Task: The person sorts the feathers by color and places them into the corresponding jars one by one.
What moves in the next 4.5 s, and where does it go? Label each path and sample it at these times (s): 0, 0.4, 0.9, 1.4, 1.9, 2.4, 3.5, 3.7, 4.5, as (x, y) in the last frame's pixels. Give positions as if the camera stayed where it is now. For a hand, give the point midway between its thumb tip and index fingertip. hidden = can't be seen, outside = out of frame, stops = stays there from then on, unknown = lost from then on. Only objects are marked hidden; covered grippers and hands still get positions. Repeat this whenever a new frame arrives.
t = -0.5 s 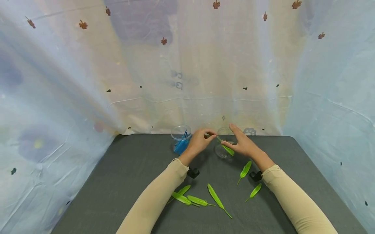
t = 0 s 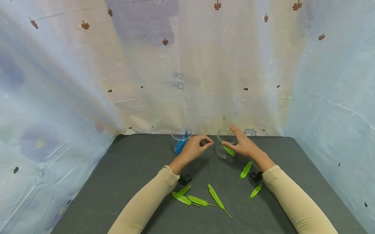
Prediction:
long green feather: (216, 198) (216, 198) (216, 198) (216, 198) (216, 198) (216, 198) (235, 214) (236, 209) hidden
left hand: (211, 146) (212, 159) (219, 181) (223, 199) (225, 213) (226, 217) (228, 215) (230, 211) (226, 183)

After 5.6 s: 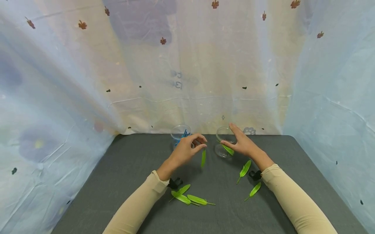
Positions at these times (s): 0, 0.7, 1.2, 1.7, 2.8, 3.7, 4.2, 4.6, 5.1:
long green feather: (203, 158) (204, 141) (205, 137) (209, 128) (218, 133) (224, 136) (226, 138) (227, 146) hidden
left hand: (205, 145) (200, 133) (196, 128) (194, 126) (204, 129) (212, 131) (215, 132) (216, 132) (212, 138)

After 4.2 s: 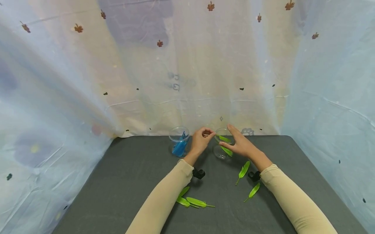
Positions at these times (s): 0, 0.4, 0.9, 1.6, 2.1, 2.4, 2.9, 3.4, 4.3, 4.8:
long green feather: (224, 139) (224, 147) hidden hidden hidden hidden hidden hidden hidden hidden
left hand: (213, 133) (214, 133) (210, 139) (204, 153) (204, 166) (203, 174) (208, 191) (211, 202) (210, 210) (209, 210)

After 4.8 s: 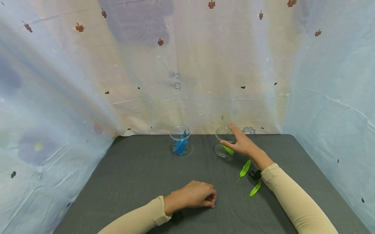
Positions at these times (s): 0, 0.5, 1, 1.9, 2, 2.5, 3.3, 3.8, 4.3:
green feather: hidden hidden hidden (198, 160) (199, 156) (201, 141) (210, 130) (219, 132) (221, 135)
left hand: (210, 208) (212, 203) (211, 180) (199, 150) (198, 148) (195, 133) (198, 125) (206, 129) (210, 132)

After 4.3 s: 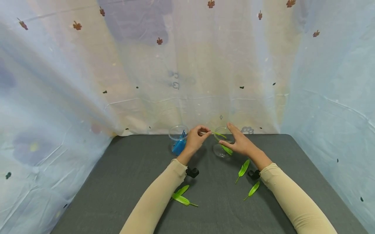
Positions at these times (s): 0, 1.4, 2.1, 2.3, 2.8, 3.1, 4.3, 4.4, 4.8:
green feather: (220, 135) (224, 146) hidden hidden hidden hidden hidden hidden hidden
left hand: (209, 132) (213, 135) (201, 144) (196, 149) (187, 161) (179, 172) (167, 204) stops

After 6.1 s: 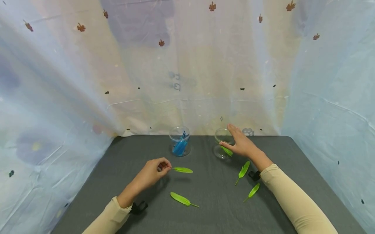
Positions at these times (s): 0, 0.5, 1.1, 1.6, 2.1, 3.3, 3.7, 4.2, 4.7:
green feather: (183, 170) (184, 164) (191, 154) (197, 146) (204, 138) (221, 134) (224, 136) (226, 137) (225, 147)
left hand: (168, 170) (171, 159) (177, 149) (183, 142) (191, 135) (209, 131) (212, 133) (216, 134) (212, 137)

